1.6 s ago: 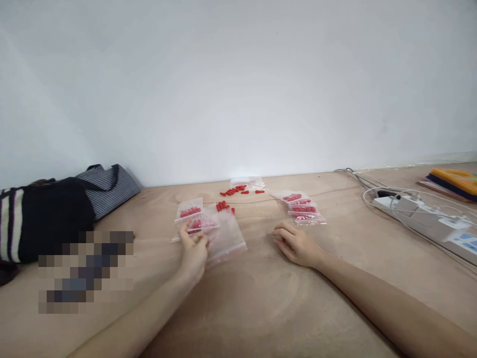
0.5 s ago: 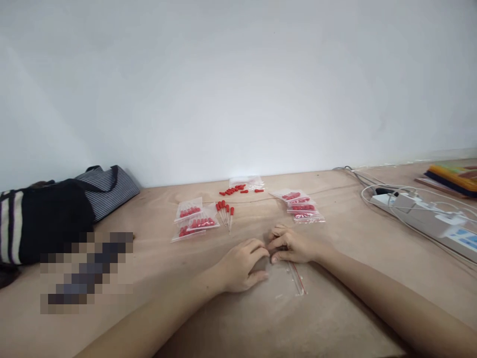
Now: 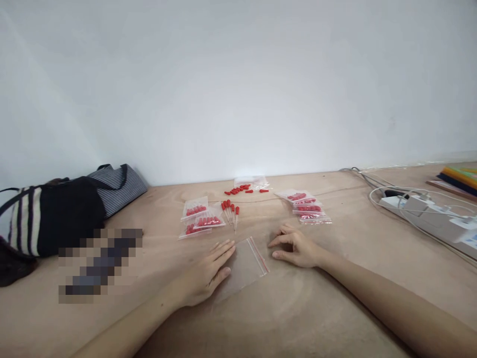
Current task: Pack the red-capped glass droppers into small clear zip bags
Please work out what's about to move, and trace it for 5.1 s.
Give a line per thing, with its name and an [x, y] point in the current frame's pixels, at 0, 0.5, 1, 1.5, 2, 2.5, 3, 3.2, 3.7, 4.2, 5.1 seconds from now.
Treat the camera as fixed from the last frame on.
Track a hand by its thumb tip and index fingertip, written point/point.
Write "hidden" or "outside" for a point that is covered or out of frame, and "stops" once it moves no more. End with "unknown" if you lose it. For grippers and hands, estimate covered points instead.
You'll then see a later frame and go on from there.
small clear zip bag: [240, 266] [233, 263] [233, 262] [232, 261] [232, 257] [233, 257] [231, 259] [231, 259] [234, 256] stops
red-capped glass dropper: hidden hidden hidden hidden hidden hidden hidden hidden hidden [263, 199] [264, 247]
left hand: [231, 269]/[239, 248] [259, 275]/[252, 242] unknown
right hand: [274, 256]/[270, 250] [268, 276]/[260, 265] [269, 273]/[260, 267] [271, 272]/[252, 267] [270, 295]/[244, 258] [232, 210]/[233, 199] [229, 213]/[223, 206] [236, 213]/[230, 208] [265, 214]/[261, 208] [259, 196]/[259, 191] [272, 244]/[274, 242]

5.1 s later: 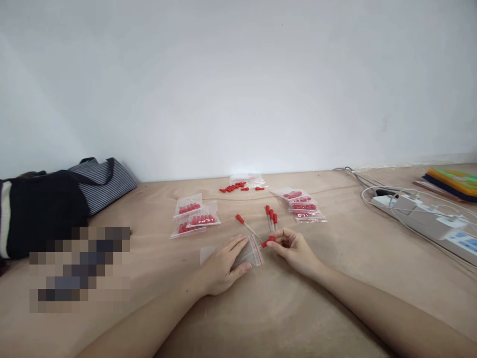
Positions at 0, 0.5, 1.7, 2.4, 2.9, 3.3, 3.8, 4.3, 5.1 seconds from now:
small clear zip bag: [233, 256] [234, 256] [235, 259] [242, 254] [243, 256] [242, 253] [244, 256] [243, 254] [242, 252]
red-capped glass dropper: [260, 247] [242, 261] [239, 256] [247, 253] [247, 251] [245, 246] stops
red-capped glass dropper: [247, 226] [247, 226] [278, 235] [255, 254] [247, 256] [246, 252] [244, 251] stops
red-capped glass dropper: [273, 223] [273, 223] [273, 223] [273, 223] [273, 223] [273, 223] [273, 223] [273, 222] [266, 238]
left hand: [249, 265]/[249, 240] [253, 269]/[251, 241] [244, 264]/[246, 242] [255, 259]/[257, 236] [230, 264]/[233, 243] [231, 266]/[234, 242] [231, 266]/[238, 247] stops
right hand: [268, 244]/[270, 241] [258, 258]/[258, 263] [288, 215]/[288, 215] [264, 259]/[265, 256] [262, 256]/[258, 251] [261, 251]/[254, 246] [272, 228]/[269, 230] [268, 207]/[273, 212] [280, 226]/[282, 233]

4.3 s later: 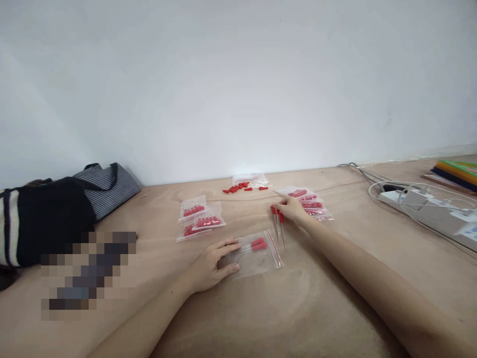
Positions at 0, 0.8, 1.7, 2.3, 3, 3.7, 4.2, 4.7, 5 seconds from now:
red-capped glass dropper: [279, 222] [274, 239] [250, 254] stops
red-capped glass dropper: [282, 230] [282, 230] [282, 230] [282, 224] [284, 234] [294, 233] [275, 247] [263, 256] [257, 259]
right hand: [273, 206]/[279, 211] [287, 226]/[289, 232] [268, 250]/[266, 249] [277, 232]/[277, 233] [284, 216]/[286, 218] [302, 211]/[305, 214] [283, 234]/[289, 235] [272, 256]/[273, 247] [269, 259]/[269, 258]

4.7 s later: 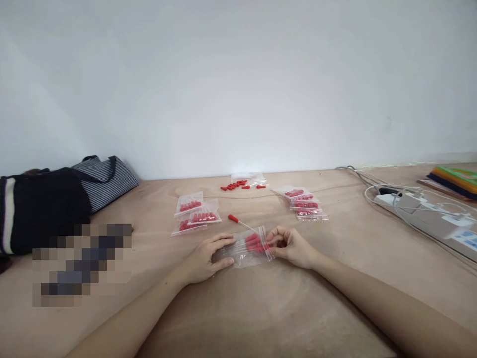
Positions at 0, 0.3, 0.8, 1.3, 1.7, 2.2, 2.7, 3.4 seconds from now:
red-capped glass dropper: [241, 224] [241, 224] [241, 224] [238, 221] [260, 182] [291, 231] [278, 236] [255, 250]
right hand: [265, 253]/[267, 244] [262, 256]/[261, 255] [260, 250]/[264, 250] [229, 226]/[231, 216] [264, 186]/[261, 181] [304, 210]/[302, 211] [286, 221]/[288, 223] [272, 253]/[264, 249]

